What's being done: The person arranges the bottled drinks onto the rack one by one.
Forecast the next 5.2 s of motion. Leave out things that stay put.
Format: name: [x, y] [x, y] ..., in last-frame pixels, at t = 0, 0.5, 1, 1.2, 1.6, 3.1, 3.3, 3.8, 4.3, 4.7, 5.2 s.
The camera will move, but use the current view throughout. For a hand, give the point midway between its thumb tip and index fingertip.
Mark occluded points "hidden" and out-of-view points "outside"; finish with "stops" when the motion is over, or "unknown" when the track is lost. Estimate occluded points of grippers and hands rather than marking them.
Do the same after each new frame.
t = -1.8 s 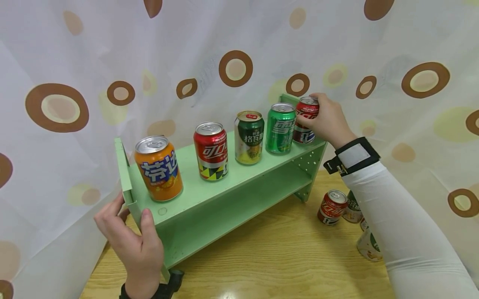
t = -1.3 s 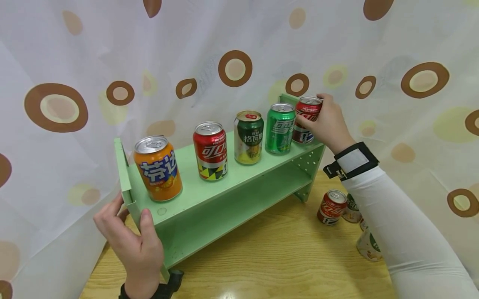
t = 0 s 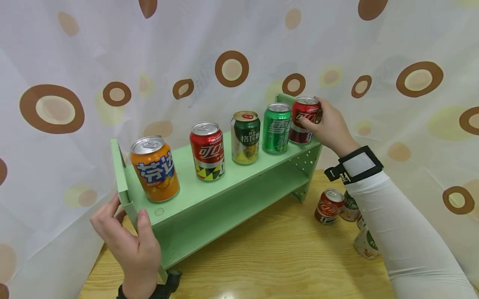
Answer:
right hand: [311, 109] [309, 110] [316, 111] [324, 119] [345, 163] [376, 220] [375, 220] [373, 225] stops

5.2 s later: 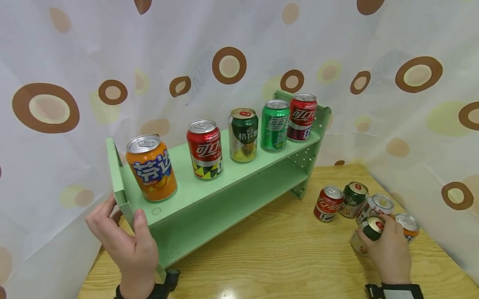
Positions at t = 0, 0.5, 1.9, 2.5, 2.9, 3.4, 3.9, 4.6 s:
green and cream kvass can: [367, 235] [368, 227] [275, 194] [267, 192] [262, 190] [256, 186] [254, 185] [251, 183]
right hand: [370, 223] [371, 213] [277, 181] [268, 179] [264, 179] [258, 174] [256, 171] [254, 170]

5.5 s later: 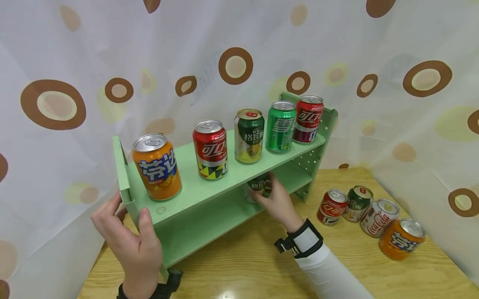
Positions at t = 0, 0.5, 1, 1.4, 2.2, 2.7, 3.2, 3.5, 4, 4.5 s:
green and cream kvass can: [257, 185] [251, 189] [241, 193] [233, 198] [211, 209] [195, 216] [184, 222] [179, 225] stops
right hand: [263, 178] [257, 182] [248, 186] [239, 190] [218, 200] [203, 210] [192, 213] [188, 215] stops

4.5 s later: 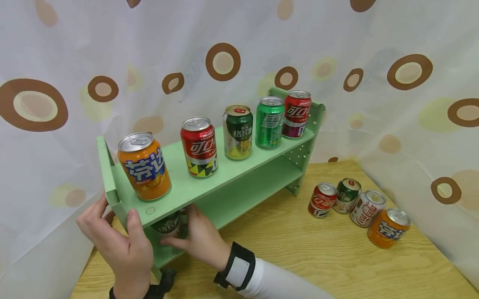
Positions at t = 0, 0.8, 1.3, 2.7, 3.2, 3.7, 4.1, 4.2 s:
right hand: [178, 216] [245, 187] [296, 171] [325, 190] [327, 193] [327, 193] [327, 188] [327, 186]

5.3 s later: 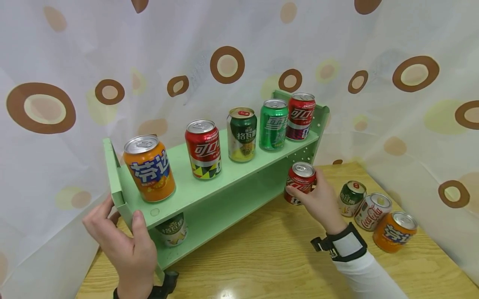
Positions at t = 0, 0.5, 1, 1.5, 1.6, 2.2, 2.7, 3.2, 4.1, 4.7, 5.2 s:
red Coca-Cola can with dark patterned band: [299, 184] [283, 185] [271, 187] [262, 189] [261, 189] [257, 189] [252, 187] [249, 186] [249, 186] [247, 187] [245, 187]
right hand: [300, 176] [286, 178] [273, 180] [263, 182] [262, 182] [260, 180] [255, 177] [252, 177] [254, 180] [252, 181] [250, 181]

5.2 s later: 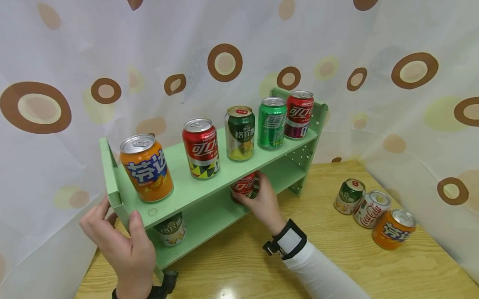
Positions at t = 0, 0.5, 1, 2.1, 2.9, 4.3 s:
red Coca-Cola can with dark patterned band: [243, 186] [241, 186] [238, 189] [219, 199] [210, 205] [209, 207]
right hand: [249, 180] [249, 182] [247, 184] [229, 192] [220, 198] [299, 190]

